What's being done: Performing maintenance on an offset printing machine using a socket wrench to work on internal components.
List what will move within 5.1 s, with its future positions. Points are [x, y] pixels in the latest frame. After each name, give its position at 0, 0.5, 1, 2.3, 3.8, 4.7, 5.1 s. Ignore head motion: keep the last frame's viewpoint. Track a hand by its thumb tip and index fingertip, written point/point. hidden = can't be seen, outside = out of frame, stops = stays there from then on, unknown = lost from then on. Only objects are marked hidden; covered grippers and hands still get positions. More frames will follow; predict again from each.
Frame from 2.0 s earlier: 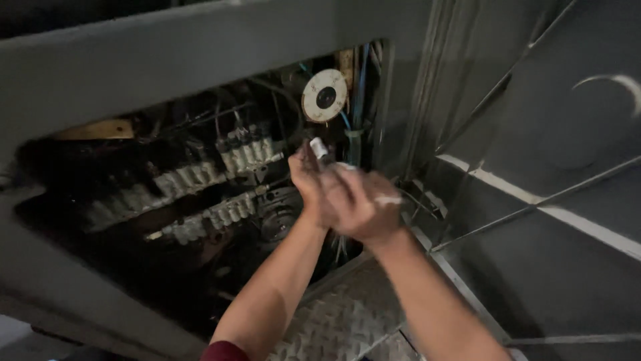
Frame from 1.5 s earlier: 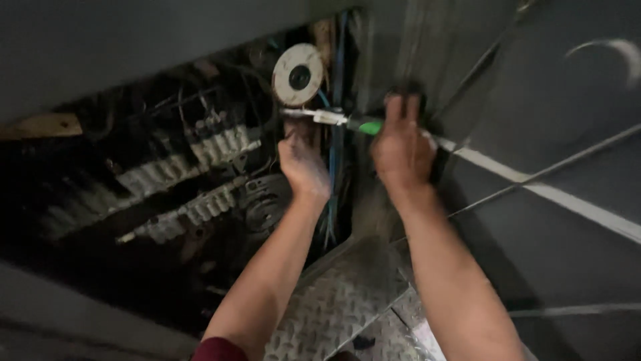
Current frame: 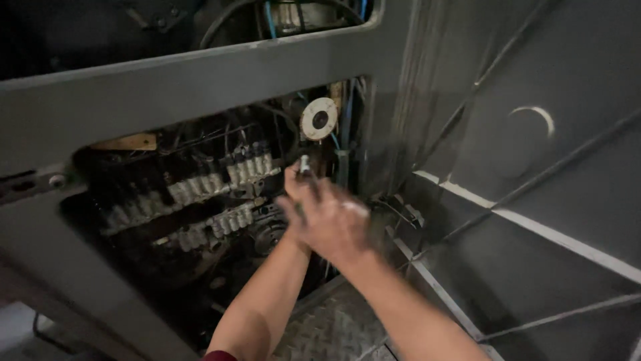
ratchet wrench with green and black handle: [309, 180] [345, 169] [335, 182] [302, 185] [341, 175] [312, 185] [360, 166]
left hand: [295, 172]/[312, 159] [302, 164]/[313, 153] [298, 165]/[310, 162] [293, 167]/[307, 162] [301, 164]/[314, 159] [299, 159]/[313, 158] [306, 163]/[318, 157]
right hand: [292, 201]/[312, 187] [368, 172]/[367, 170] [329, 181]/[346, 170] [288, 202]/[298, 197] [362, 181]/[365, 175] [303, 194]/[313, 193] [386, 161]/[388, 163]

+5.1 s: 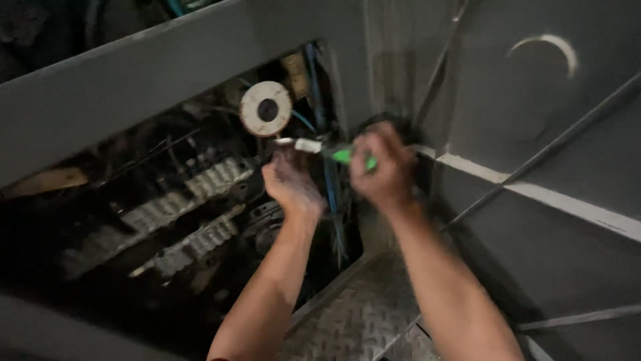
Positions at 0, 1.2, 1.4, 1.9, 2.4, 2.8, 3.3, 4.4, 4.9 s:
ratchet wrench with green and black handle: [333, 152] [338, 147] [335, 153] [279, 186] [337, 147] [282, 190] [328, 160] [329, 156] [294, 184]
left hand: [274, 158]/[288, 149] [273, 157]/[283, 162] [268, 158]/[279, 161] [265, 163]/[279, 165] [280, 158]/[290, 157] [268, 164]/[284, 165] [271, 159]/[284, 159] [270, 160]/[282, 147] [261, 163]/[270, 163]
right hand: [356, 143]/[360, 146] [366, 142]/[367, 130] [362, 138]/[368, 130] [256, 213]/[268, 203] [364, 135]/[370, 130] [245, 238]/[237, 226] [360, 152]/[356, 140] [371, 158]/[367, 144] [319, 200]/[323, 192]

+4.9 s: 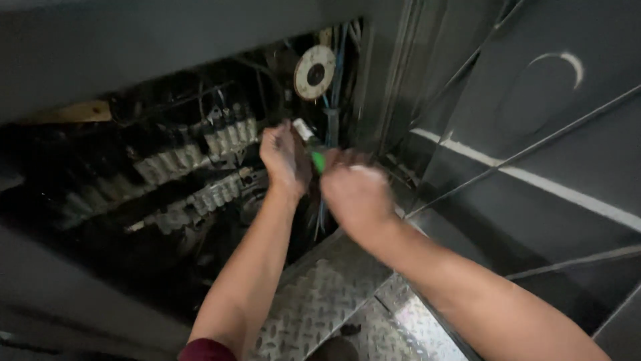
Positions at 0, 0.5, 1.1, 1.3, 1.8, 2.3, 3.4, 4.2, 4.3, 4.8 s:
ratchet wrench with green and black handle: [316, 151] [343, 126] [317, 146] [341, 131] [337, 140] [353, 113] [342, 136] [333, 139] [336, 137] [323, 139]
left hand: [282, 127]/[290, 128] [292, 126]/[299, 121] [284, 126]/[293, 129] [291, 128]/[293, 130] [290, 130]/[296, 130] [289, 128]/[302, 107] [288, 133]/[304, 109] [290, 129]/[302, 125] [291, 128]/[303, 119] [283, 125]/[295, 128]
right hand: [342, 168]/[347, 161] [371, 123]/[374, 116] [340, 160]/[346, 146] [366, 140]/[372, 135] [363, 150]/[371, 139] [382, 113]/[386, 116] [391, 121]/[381, 121] [364, 141]/[357, 122] [367, 137]/[358, 131] [340, 147]/[342, 139]

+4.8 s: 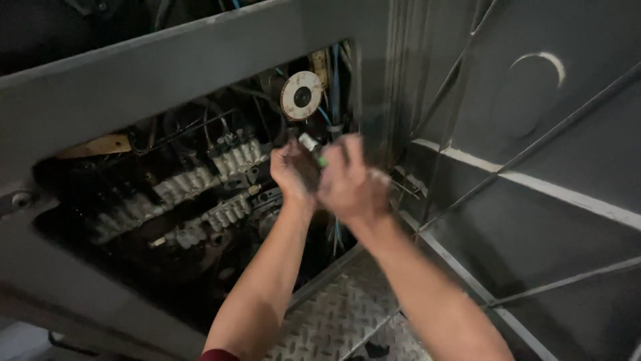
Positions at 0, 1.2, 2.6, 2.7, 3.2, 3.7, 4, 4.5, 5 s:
ratchet wrench with green and black handle: [319, 156] [301, 168] [342, 151] [355, 134] [305, 165] [347, 139] [344, 146] [326, 160] [332, 154]
left hand: [285, 146]/[296, 147] [282, 147]/[296, 142] [299, 149]/[306, 141] [301, 146]/[309, 129] [286, 154]/[298, 152] [299, 153]/[307, 128] [293, 154]/[304, 149] [294, 166]/[304, 157] [289, 156]/[303, 143]
right hand: [330, 163]/[332, 155] [299, 183]/[296, 167] [369, 139]/[365, 142] [384, 123]/[380, 128] [305, 179]/[308, 167] [377, 129]/[375, 132] [369, 143]/[369, 142] [343, 159]/[344, 161] [348, 152]/[351, 147]

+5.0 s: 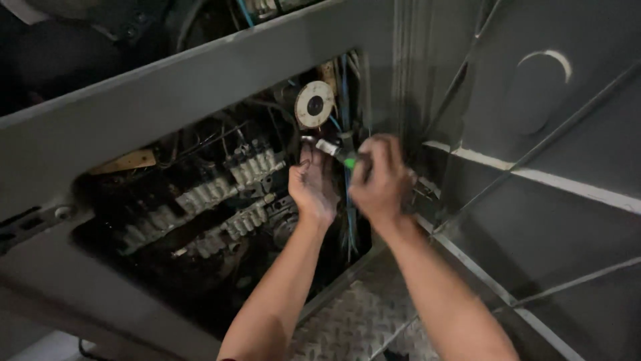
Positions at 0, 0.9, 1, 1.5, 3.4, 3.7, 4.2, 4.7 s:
ratchet wrench with green and black handle: [346, 158] [359, 151] [343, 163] [354, 155] [322, 174] [354, 158] [314, 179] [348, 156]
left hand: [303, 163]/[316, 150] [309, 163]/[317, 136] [306, 169]/[315, 153] [306, 165]/[311, 139] [297, 178]/[308, 164] [307, 173]/[317, 145] [296, 180]/[309, 161] [303, 170]/[312, 141]
right hand: [363, 155]/[365, 151] [387, 144]/[386, 138] [364, 161]/[364, 150] [381, 153]/[375, 149] [312, 186]/[313, 172] [377, 154]/[374, 155] [301, 196]/[306, 181] [370, 154]/[369, 149]

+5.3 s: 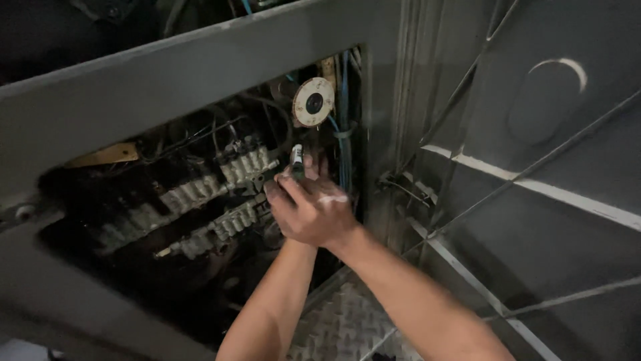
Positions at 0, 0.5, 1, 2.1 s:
ratchet wrench with green and black handle: [297, 173] [364, 138] [296, 175] [309, 179]
left hand: [307, 169]/[295, 170] [307, 160]/[310, 137] [298, 173]/[284, 176] [294, 165]/[308, 159]
right hand: [284, 196]/[286, 185] [389, 135]/[384, 128] [281, 194]/[276, 182] [298, 199]/[293, 183]

